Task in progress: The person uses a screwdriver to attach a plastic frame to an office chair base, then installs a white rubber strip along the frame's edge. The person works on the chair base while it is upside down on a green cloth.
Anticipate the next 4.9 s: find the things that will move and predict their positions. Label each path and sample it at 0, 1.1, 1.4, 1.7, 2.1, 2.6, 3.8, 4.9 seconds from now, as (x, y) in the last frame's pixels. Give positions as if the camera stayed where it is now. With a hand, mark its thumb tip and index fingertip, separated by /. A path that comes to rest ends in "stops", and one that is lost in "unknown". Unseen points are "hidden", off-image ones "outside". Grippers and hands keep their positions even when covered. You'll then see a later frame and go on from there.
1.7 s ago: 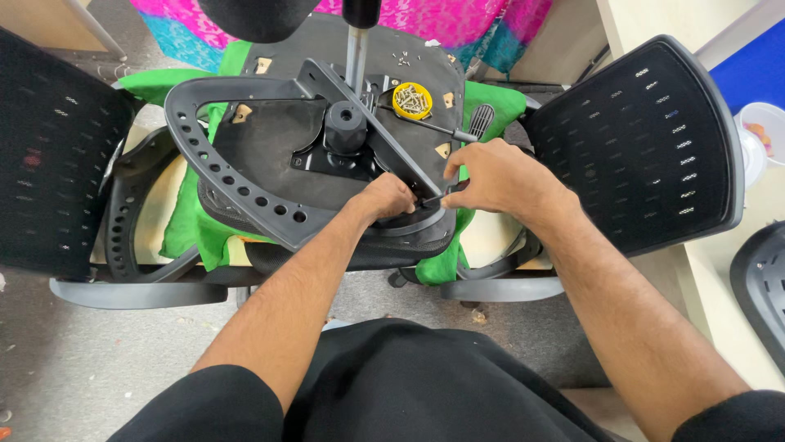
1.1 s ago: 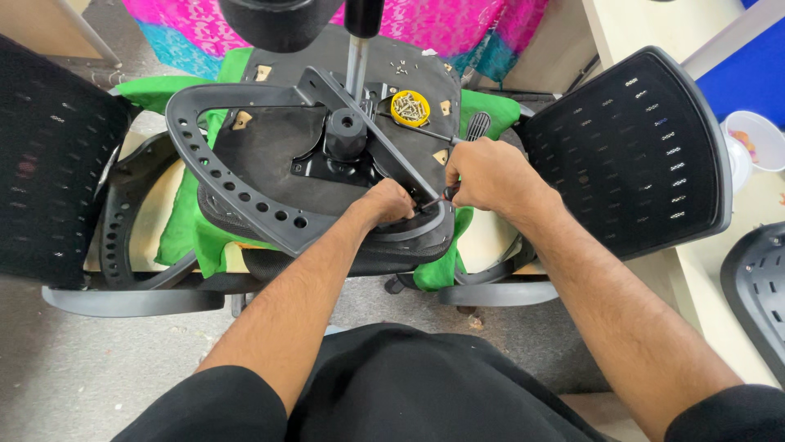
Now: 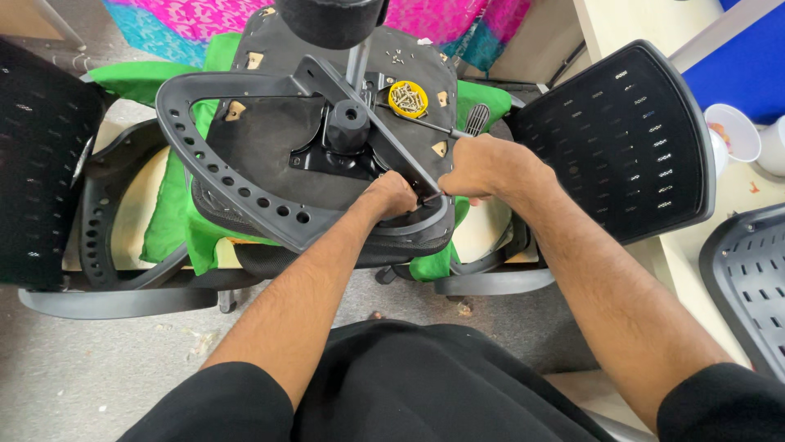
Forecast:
left hand: (412, 203)/(403, 201) (407, 208)/(402, 205) (408, 204)/(404, 207) (400, 203)/(399, 202) (396, 200)/(397, 202) (396, 199)/(396, 204) (412, 203)/(409, 206) (455, 201)/(451, 178)
right hand: (458, 183)/(476, 193) (464, 185)/(451, 176) (449, 176)/(470, 192) (455, 186)/(462, 186) (451, 172)/(469, 191) (447, 188)/(473, 187) (464, 195)/(453, 180) (447, 149)/(447, 149)

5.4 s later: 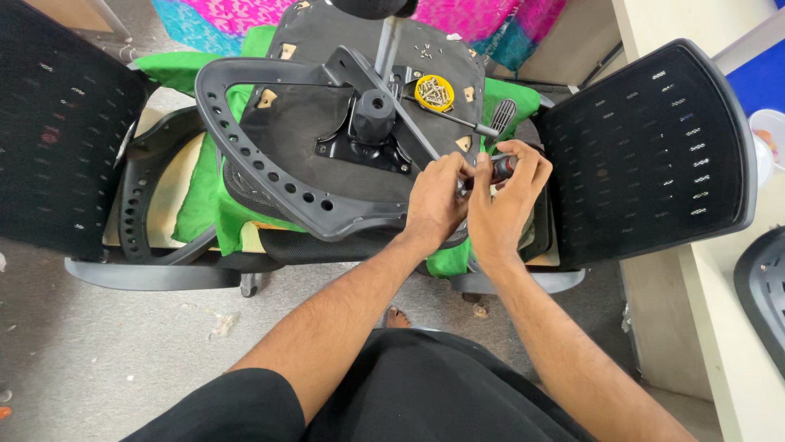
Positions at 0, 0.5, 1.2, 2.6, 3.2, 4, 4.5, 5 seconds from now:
red and black screwdriver: (481, 177) (479, 154) (469, 152) (514, 176) (512, 168) (510, 171) (515, 172) (513, 178)
left hand: (475, 189)/(466, 172) (470, 180)/(475, 145) (461, 173)/(472, 139) (495, 186)/(510, 173) (498, 192)/(501, 164) (494, 189)/(502, 163) (493, 194)/(496, 168) (451, 190)/(458, 182)
right hand: (482, 158)/(501, 144) (475, 165)/(496, 128) (474, 157)/(484, 122) (531, 162)/(560, 152) (530, 162)/(559, 160) (522, 167)/(552, 157) (517, 170)/(550, 155) (530, 169)/(560, 152)

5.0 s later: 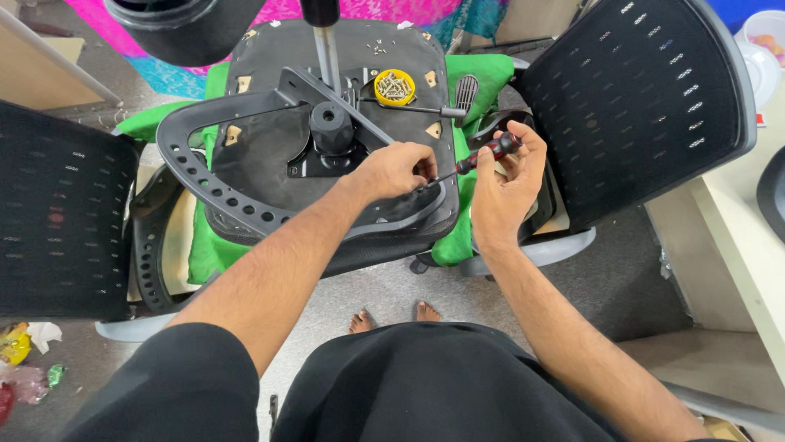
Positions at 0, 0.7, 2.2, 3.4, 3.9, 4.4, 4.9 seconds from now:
dark gray perforated plastic armrest frame: (240, 206) (259, 213) (240, 216) stops
red and black screwdriver: (469, 163) (470, 152) (389, 186) (394, 183) (398, 184) (391, 186) (395, 174)
left hand: (421, 186)/(427, 176) (404, 187)/(405, 178) (369, 218)/(374, 211) (375, 216)/(386, 207) (372, 209)/(392, 193) (386, 209)/(388, 190) (400, 201)/(396, 183)
right hand: (484, 151)/(509, 126) (492, 140)/(524, 115) (401, 182)/(408, 147) (390, 190)/(410, 162) (399, 185)/(408, 149) (389, 187)/(400, 157) (391, 182)/(404, 148)

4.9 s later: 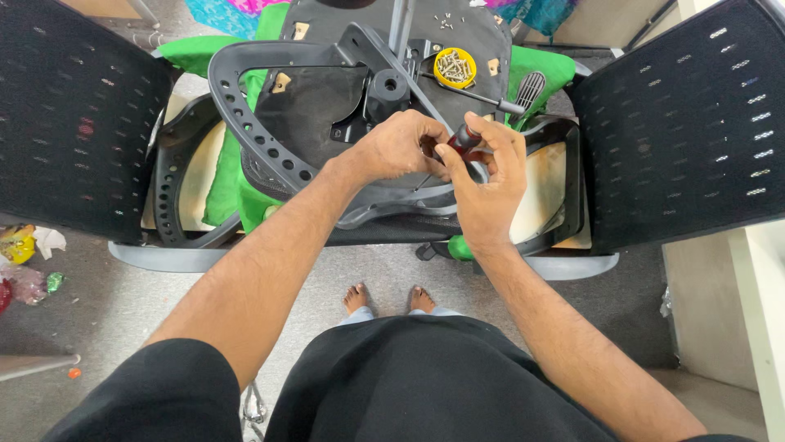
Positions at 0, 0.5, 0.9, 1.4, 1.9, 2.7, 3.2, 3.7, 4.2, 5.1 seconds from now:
dark gray perforated plastic armrest frame: (280, 160) (280, 160) (280, 160) (280, 160) (280, 160) (292, 167) (294, 173) (295, 171) (281, 165) (306, 170)
red and black screwdriver: (449, 150) (449, 145) (446, 136) (446, 133) (439, 126) (505, 114) (480, 150) (520, 138) (528, 147) (496, 219)
left hand: (445, 179)/(444, 159) (451, 171)/(451, 149) (445, 161)/(434, 133) (443, 164)/(438, 143) (449, 157)/(440, 140) (406, 175)/(407, 174) (412, 190)/(414, 188) (412, 187)/(411, 186) (357, 158)/(357, 158) (271, 119)/(251, 128)
right hand: (444, 156)/(468, 123) (452, 149)/(472, 109) (444, 141)/(464, 106) (437, 126)/(462, 96) (441, 122)/(456, 83) (522, 102)/(563, 73) (494, 141)/(526, 107) (532, 122)/(578, 97) (503, 141)/(530, 127) (487, 169)/(498, 177)

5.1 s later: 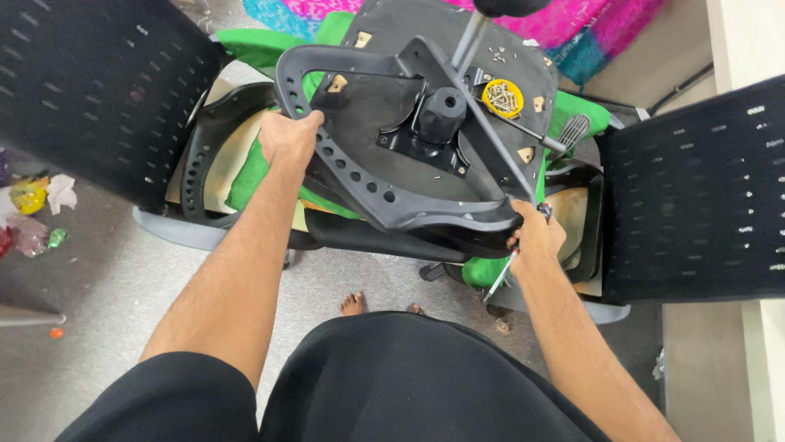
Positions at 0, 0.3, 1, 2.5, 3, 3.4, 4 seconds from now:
dark gray perforated plastic armrest frame: (347, 171) (360, 161) (353, 167) (368, 176) (367, 181) (370, 178) (372, 175)
red and black screwdriver: (516, 252) (525, 229) (499, 222) (468, 250) stops
left hand: (321, 117)/(299, 121) (320, 93)/(291, 95) (313, 119)/(303, 126) (321, 108)/(335, 127) (316, 127)/(326, 113) (324, 139)/(337, 123) (336, 137)/(349, 130)
right hand: (516, 202)/(525, 212) (542, 171)/(539, 188) (526, 158)/(514, 184) (472, 190)/(480, 207) (475, 203)/(485, 211) stops

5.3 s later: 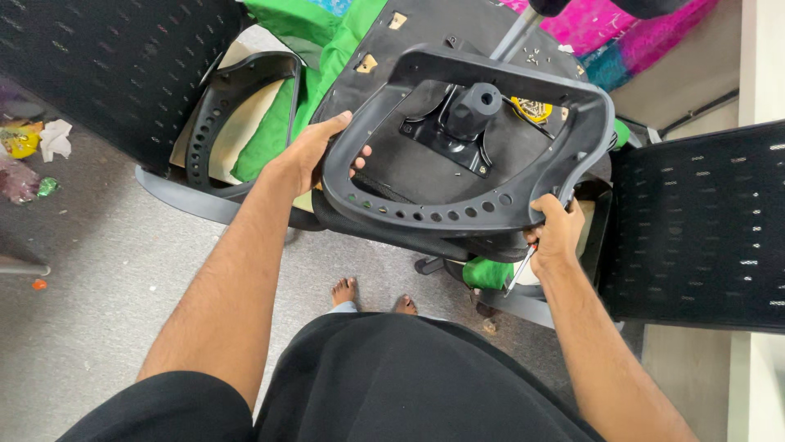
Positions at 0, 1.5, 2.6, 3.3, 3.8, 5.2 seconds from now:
dark gray perforated plastic armrest frame: (426, 217) (413, 224) (395, 223) (397, 222) (396, 226) (405, 225)
red and black screwdriver: (535, 247) (502, 121) (380, 114) (372, 96) (373, 98) (380, 67)
left hand: (348, 111)/(364, 137) (362, 141)/(358, 122) (361, 153)/(366, 138) (363, 153)/(368, 138) (359, 156)/(364, 138) (384, 91)/(384, 73)
right hand: (538, 199)/(546, 195) (479, 124)/(510, 97) (390, 108)/(410, 75) (384, 91)/(387, 40) (375, 86)/(386, 33) (381, 70)/(392, 26)

